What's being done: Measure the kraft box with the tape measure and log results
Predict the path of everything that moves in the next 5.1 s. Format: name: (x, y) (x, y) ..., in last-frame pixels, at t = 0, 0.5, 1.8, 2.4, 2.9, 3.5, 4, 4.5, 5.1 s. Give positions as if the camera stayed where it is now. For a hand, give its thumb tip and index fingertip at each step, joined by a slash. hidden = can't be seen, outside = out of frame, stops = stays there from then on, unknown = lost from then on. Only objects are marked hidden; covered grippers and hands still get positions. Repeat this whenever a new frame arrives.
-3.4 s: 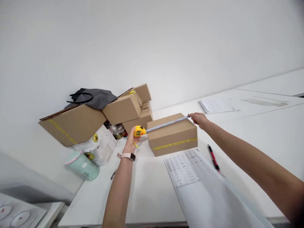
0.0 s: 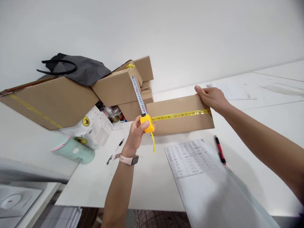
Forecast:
yellow tape measure: (147, 124) (188, 148) (200, 158) outside (194, 210) (161, 120) stops
kraft box with yellow tape: (180, 115) (176, 112) (176, 112) (178, 122) stops
red and black pen: (220, 150) (220, 150) (220, 150) (220, 150) (220, 150) (219, 147) (231, 154) (232, 173) (198, 160)
printed log sheet: (204, 185) (204, 185) (204, 185) (204, 185) (204, 185) (204, 185) (206, 185) (211, 183) (213, 186)
left hand: (150, 122)/(148, 117) (200, 157)/(189, 143) (216, 177)/(198, 153) outside/(197, 203) outside/(180, 181) (165, 124)/(163, 111) (186, 186)/(182, 169) (211, 212)/(194, 175) (204, 217)/(192, 176)
right hand: (193, 87)/(199, 98) (185, 83)/(189, 97) (181, 87)/(189, 96) (240, 122)/(214, 124) (206, 186)/(206, 191) (214, 155)/(211, 149) (230, 155)/(224, 150) (212, 171)/(209, 166) (177, 155)/(182, 157)

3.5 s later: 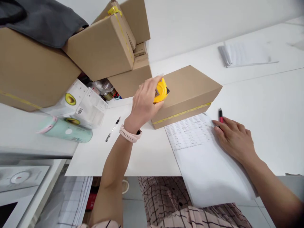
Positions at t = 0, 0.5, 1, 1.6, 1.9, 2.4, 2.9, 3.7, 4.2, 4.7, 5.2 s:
red and black pen: (221, 120) (233, 125) (235, 144) (198, 133) (198, 131) stops
printed log sheet: (204, 160) (207, 158) (211, 155) (215, 158) stops
left hand: (164, 97)/(162, 79) (184, 158)/(182, 143) (206, 176)/(193, 147) (198, 180)/(190, 148) (201, 180)/(190, 147) stops
right hand: (216, 128)/(212, 122) (232, 127)/(226, 122) (216, 145)/(211, 140) (177, 130)/(181, 132) (177, 130)/(183, 134) (177, 131)/(184, 136) (178, 131)/(185, 136) stops

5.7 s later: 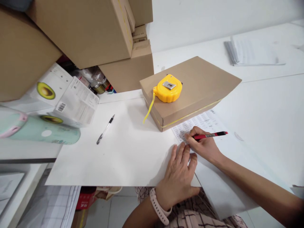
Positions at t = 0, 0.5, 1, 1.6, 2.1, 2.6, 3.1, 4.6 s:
yellow tape measure: (169, 89) (169, 89) (169, 89) (176, 85) (268, 136) (121, 111) (135, 103) (237, 146)
red and black pen: (207, 136) (205, 136) (239, 140) (217, 148) stops
left hand: (208, 189)/(196, 155) (209, 191)/(196, 155) (206, 190)/(199, 159) (187, 90)/(181, 77) outside/(295, 99) (133, 102)/(128, 91) (144, 92)/(142, 91) outside/(267, 142)
right hand: (185, 136)/(192, 140) (185, 134)/(192, 140) (242, 135)/(225, 125) (250, 134)/(238, 126) outside/(262, 112) (274, 30)/(279, 34) (204, 64)/(205, 70) (176, 58)/(180, 64)

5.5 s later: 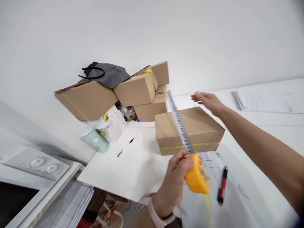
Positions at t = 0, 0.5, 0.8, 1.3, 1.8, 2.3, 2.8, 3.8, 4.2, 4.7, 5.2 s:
yellow tape measure: (196, 174) (157, 151) (155, 138) (195, 193) (203, 204) (209, 210) (200, 220) (201, 215) (168, 128) (169, 119) (171, 121)
kraft box with yellow tape: (189, 131) (190, 130) (194, 125) (190, 126) (190, 128) (190, 130) (190, 140) (195, 127) stops
red and black pen: (222, 186) (222, 186) (222, 186) (222, 186) (222, 186) (222, 186) (222, 186) (222, 186) (222, 186) (231, 187) (231, 190)
printed log sheet: (216, 198) (216, 198) (216, 198) (216, 198) (216, 198) (216, 198) (216, 198) (216, 198) (216, 198) (216, 198) (208, 192)
left hand: (192, 158)/(194, 156) (158, 144)/(159, 139) (157, 131)/(157, 127) (196, 181)/(199, 179) (207, 198)/(210, 192) (218, 209)/(214, 198) outside/(204, 203) outside/(192, 182) (175, 143)/(167, 123) (176, 137)/(178, 128) (194, 217)/(192, 183)
right hand: (195, 94)/(194, 101) (217, 115)/(213, 113) (205, 100)/(206, 106) (201, 105)/(194, 102) (200, 108)/(189, 105) (203, 110)/(188, 108) (198, 125)/(201, 115) (225, 175)/(211, 161) (218, 178)/(221, 171) (231, 186)/(222, 176) (220, 179)/(225, 186)

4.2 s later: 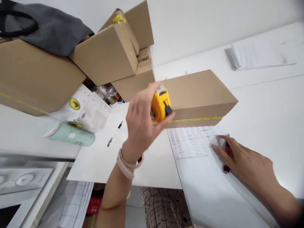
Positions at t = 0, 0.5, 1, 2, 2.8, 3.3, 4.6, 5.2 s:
yellow tape measure: (161, 104) (161, 92) (162, 94) stops
red and black pen: (227, 154) (236, 155) (248, 166) (205, 135) (204, 138) (203, 138) (205, 138) (206, 138)
printed log sheet: (209, 177) (209, 177) (214, 170) stops
left hand: (176, 124)/(162, 96) (173, 114)/(175, 101) (196, 187)/(191, 156) (200, 189)/(191, 157) (199, 187)/(191, 157) stops
right hand: (218, 146)/(220, 139) (230, 151)/(221, 143) (226, 151)/(229, 156) (185, 137)/(189, 140) (185, 138)/(192, 145) stops

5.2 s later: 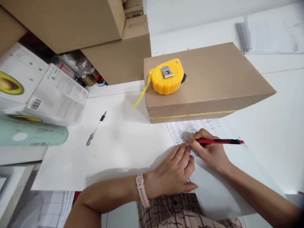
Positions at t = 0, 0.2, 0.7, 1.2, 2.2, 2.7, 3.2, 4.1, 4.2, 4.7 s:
yellow tape measure: (168, 77) (168, 77) (168, 77) (168, 77) (216, 139) (107, 82) (125, 75) (211, 148) (208, 134) (223, 143)
red and black pen: (217, 141) (218, 141) (224, 141) (232, 153) (268, 177) stops
left hand: (200, 190)/(191, 157) (200, 189)/(191, 158) (199, 190)/(191, 157) (178, 133)/(180, 126) (269, 151)/(204, 91) (104, 59)/(105, 71) (127, 52)/(126, 68) outside/(245, 151) outside/(253, 138) unknown
right hand: (189, 136)/(198, 145) (189, 135)/(198, 144) (194, 134)/(201, 143) (243, 146)/(226, 134) unknown

